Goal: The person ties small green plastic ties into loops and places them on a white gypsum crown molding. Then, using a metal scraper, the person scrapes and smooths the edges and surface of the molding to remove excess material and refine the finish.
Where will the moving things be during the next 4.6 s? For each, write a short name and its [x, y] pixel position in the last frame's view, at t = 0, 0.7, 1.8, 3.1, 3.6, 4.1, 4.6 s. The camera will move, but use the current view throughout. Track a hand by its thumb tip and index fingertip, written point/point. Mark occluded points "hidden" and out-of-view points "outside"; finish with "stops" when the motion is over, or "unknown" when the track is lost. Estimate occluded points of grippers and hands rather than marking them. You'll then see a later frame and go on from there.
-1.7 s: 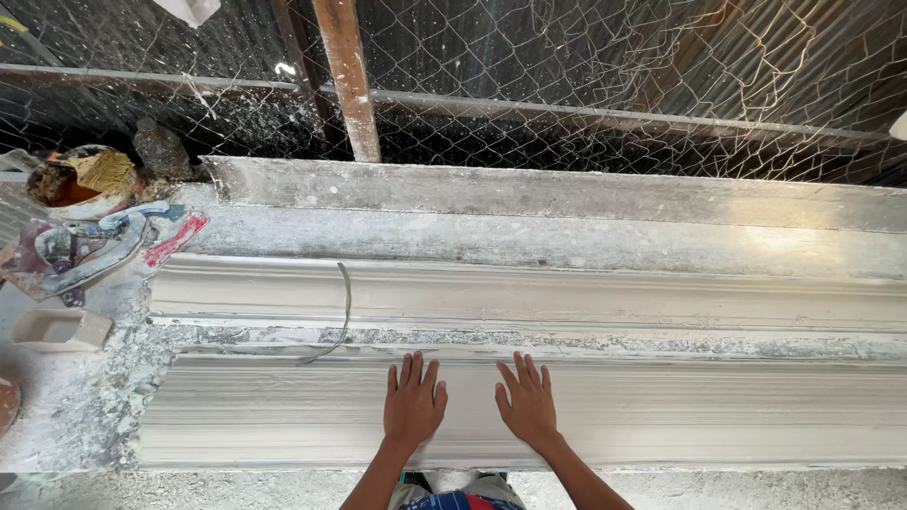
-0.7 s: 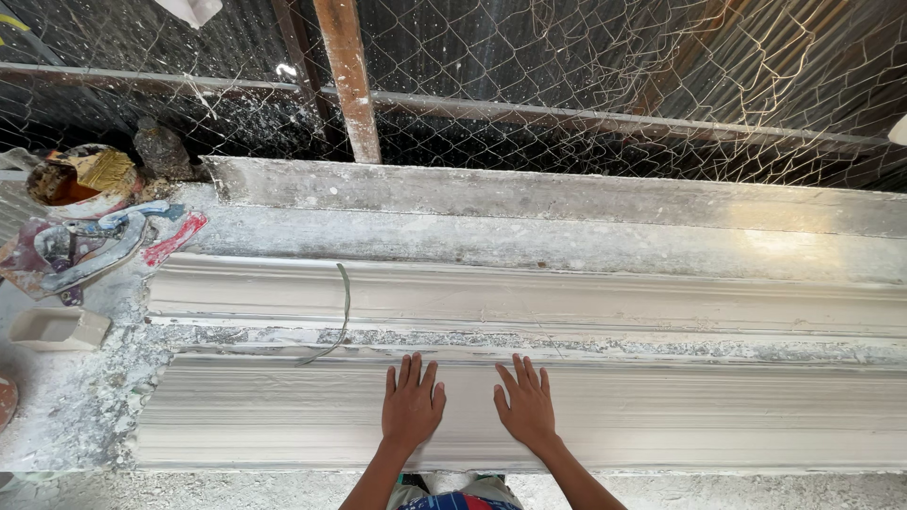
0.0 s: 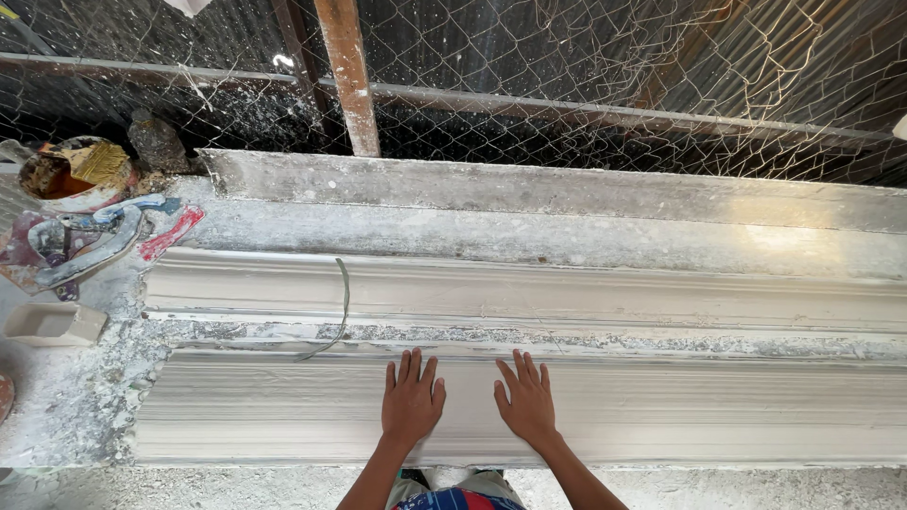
green plastic tie: [344, 312] [348, 309] [483, 348] [477, 386] [473, 389] [643, 329] [494, 366]
left hand: [440, 380]/[430, 358] [353, 307]/[342, 308] [466, 361]/[466, 350] [467, 364]/[462, 346] [466, 365]/[458, 366] [364, 341]/[366, 349] [440, 345]/[440, 329]
right hand: [497, 384]/[500, 361] [504, 392]/[505, 367] [487, 356]/[484, 357] [477, 364]/[475, 363] [470, 366]/[473, 368] [696, 310]/[692, 307] [499, 358]/[496, 356]

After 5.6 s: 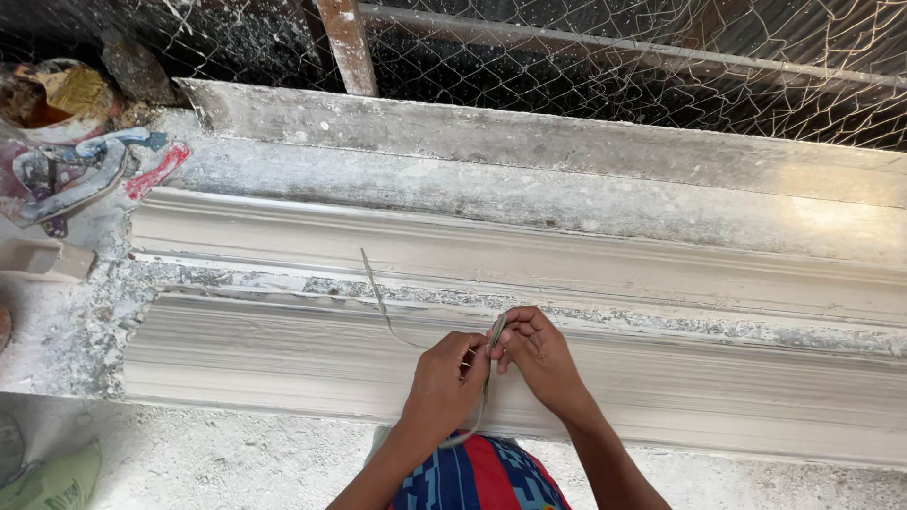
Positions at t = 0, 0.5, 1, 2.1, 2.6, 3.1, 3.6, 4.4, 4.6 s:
green plastic tie: [489, 368] [502, 383] [476, 364] [440, 322] [676, 298] [450, 352] [434, 337] [557, 319] [635, 320]
green plastic tie: hidden hidden hidden hidden [343, 303] [323, 276] stops
green plastic tie: hidden hidden hidden hidden hidden hidden hidden [372, 289] [345, 290]
left hand: [485, 351]/[486, 344] [501, 358]/[499, 354] [471, 341]/[475, 339] [433, 322]/[429, 314] [337, 276]/[338, 276] [418, 306]/[425, 294] [424, 310]/[426, 303] [363, 276]/[367, 278] [338, 271]/[338, 271]
right hand: [501, 339]/[499, 323] [509, 350]/[508, 338] [493, 335]/[488, 334] [438, 327]/[444, 323] [695, 289]/[684, 289] [457, 317]/[455, 319] [439, 314]/[440, 310] [613, 320]/[598, 322] [691, 313]/[679, 320]

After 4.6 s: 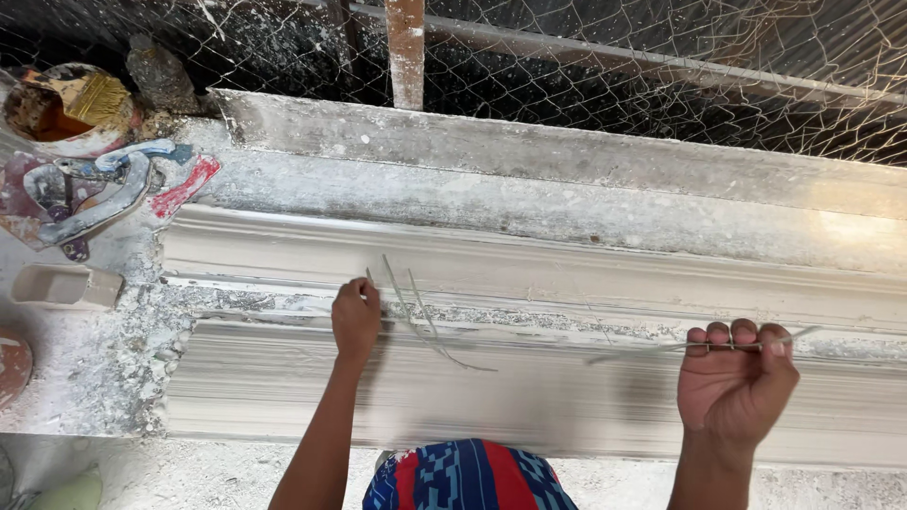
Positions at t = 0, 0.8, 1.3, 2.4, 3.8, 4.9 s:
green plastic tie: [709, 344] [489, 328] [483, 326] [507, 326] [513, 383] [512, 333]
left hand: [369, 286]/[368, 285] [470, 342]/[480, 346] [472, 339]/[483, 354] [491, 336]/[493, 339] [509, 409]/[504, 405] [503, 342]/[504, 331]
right hand: [768, 338]/[759, 346] [513, 317]/[500, 330] [497, 322]/[466, 322] [491, 335]/[471, 328] [505, 400]/[496, 393] [515, 333]/[526, 329]

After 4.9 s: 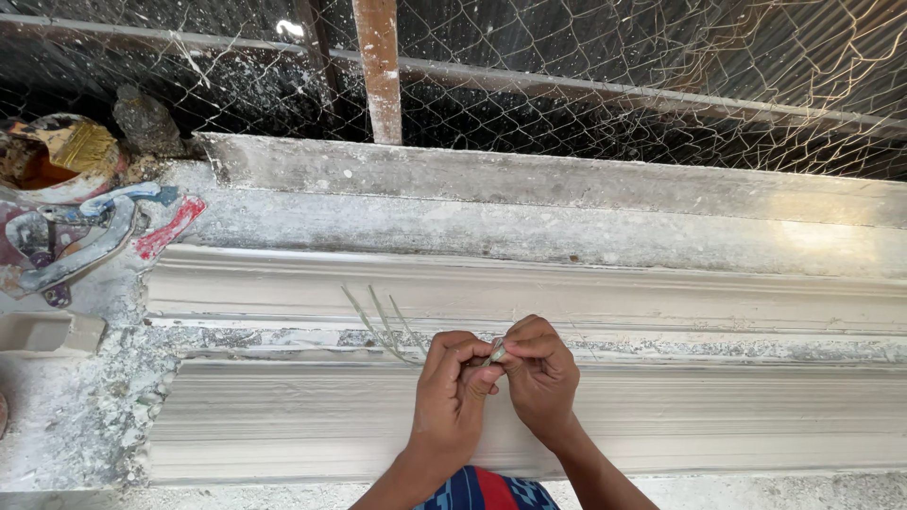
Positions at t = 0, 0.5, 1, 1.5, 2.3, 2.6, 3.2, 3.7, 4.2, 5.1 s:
green plastic tie: [496, 354] [487, 351] [479, 351] [491, 358] [501, 372] [488, 359] [484, 359] [505, 384] [455, 376] [480, 358]
left hand: [488, 363]/[489, 353] [477, 359]/[486, 358] [475, 354]/[476, 358] [490, 362]/[490, 347] [471, 365]/[462, 394] [465, 359]/[478, 347] [469, 360]/[481, 353] [502, 423]/[505, 429] [444, 349]/[443, 341] [449, 365]/[470, 359]
right hand: [500, 354]/[510, 350] [492, 349]/[489, 338] [481, 357]/[481, 351] [503, 358]/[500, 350] [531, 358]/[533, 385] [513, 350]/[494, 355] [515, 375]/[516, 378] [521, 345]/[518, 354] [483, 406]/[488, 404] [515, 369]/[519, 373]

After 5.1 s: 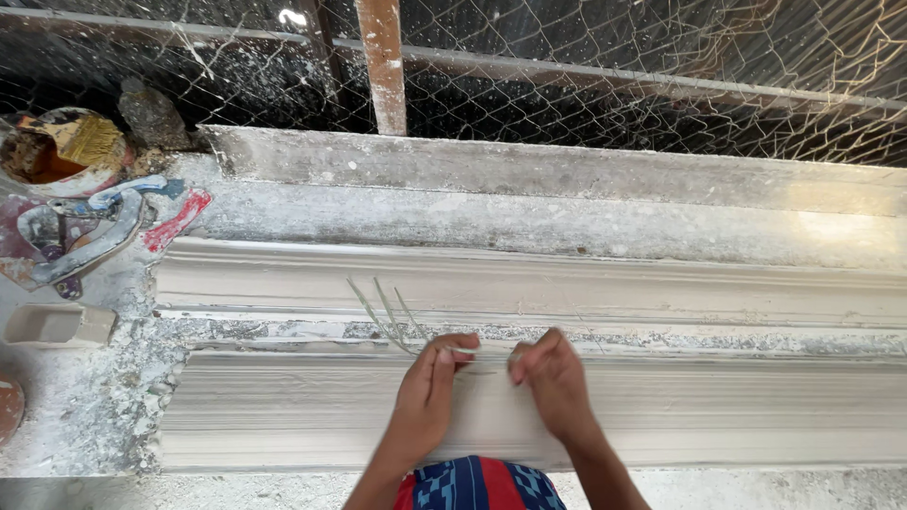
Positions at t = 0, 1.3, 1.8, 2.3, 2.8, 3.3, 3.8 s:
green plastic tie: [485, 351] [485, 380] [466, 353] [479, 328] [472, 282] stops
green plastic tie: [422, 337] [422, 337] [422, 337] [422, 337] [422, 337] [447, 335] [535, 371]
left hand: [453, 358]/[475, 352] [493, 408]/[493, 416] [457, 341]/[449, 336] [477, 322]/[476, 325] [466, 302]/[464, 305] [475, 379]/[472, 377] [537, 433]/[546, 412]
right hand: [520, 362]/[524, 366] [518, 358]/[517, 363] [496, 378]/[502, 382] [555, 341]/[549, 335] [534, 365]/[533, 362] [533, 367]/[530, 364] [510, 347]/[489, 352]

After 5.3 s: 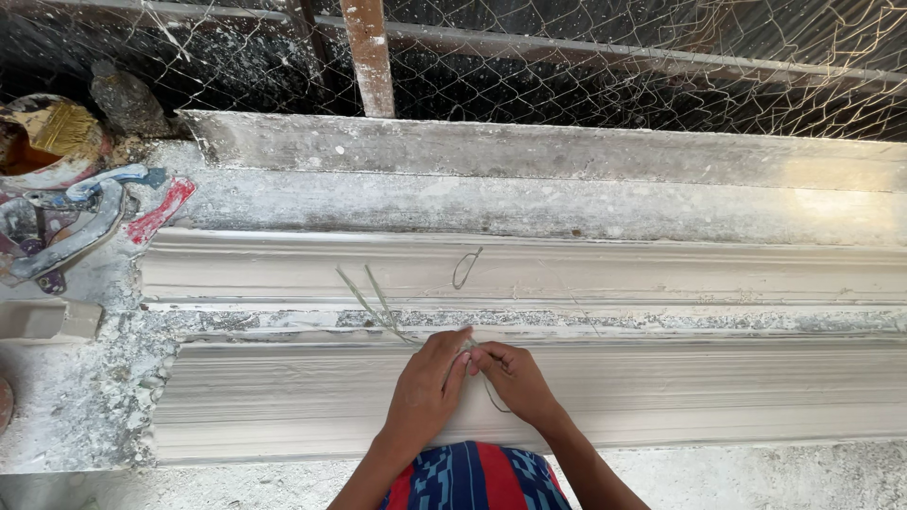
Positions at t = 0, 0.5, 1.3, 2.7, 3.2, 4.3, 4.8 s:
green plastic tie: [482, 361] [478, 364] [476, 337] [489, 379] [479, 356] hidden hidden
left hand: [466, 357]/[470, 330] [452, 380]/[479, 354] [463, 345]/[467, 346] [489, 393]/[498, 383] [481, 343]/[489, 352] [516, 366]/[524, 367] [542, 360]/[544, 365]
right hand: [475, 351]/[467, 360] [476, 367]/[468, 371] [472, 351]/[459, 341] [500, 380]/[493, 377] [492, 358]/[489, 348] [522, 358]/[520, 347] [546, 365]/[547, 353]

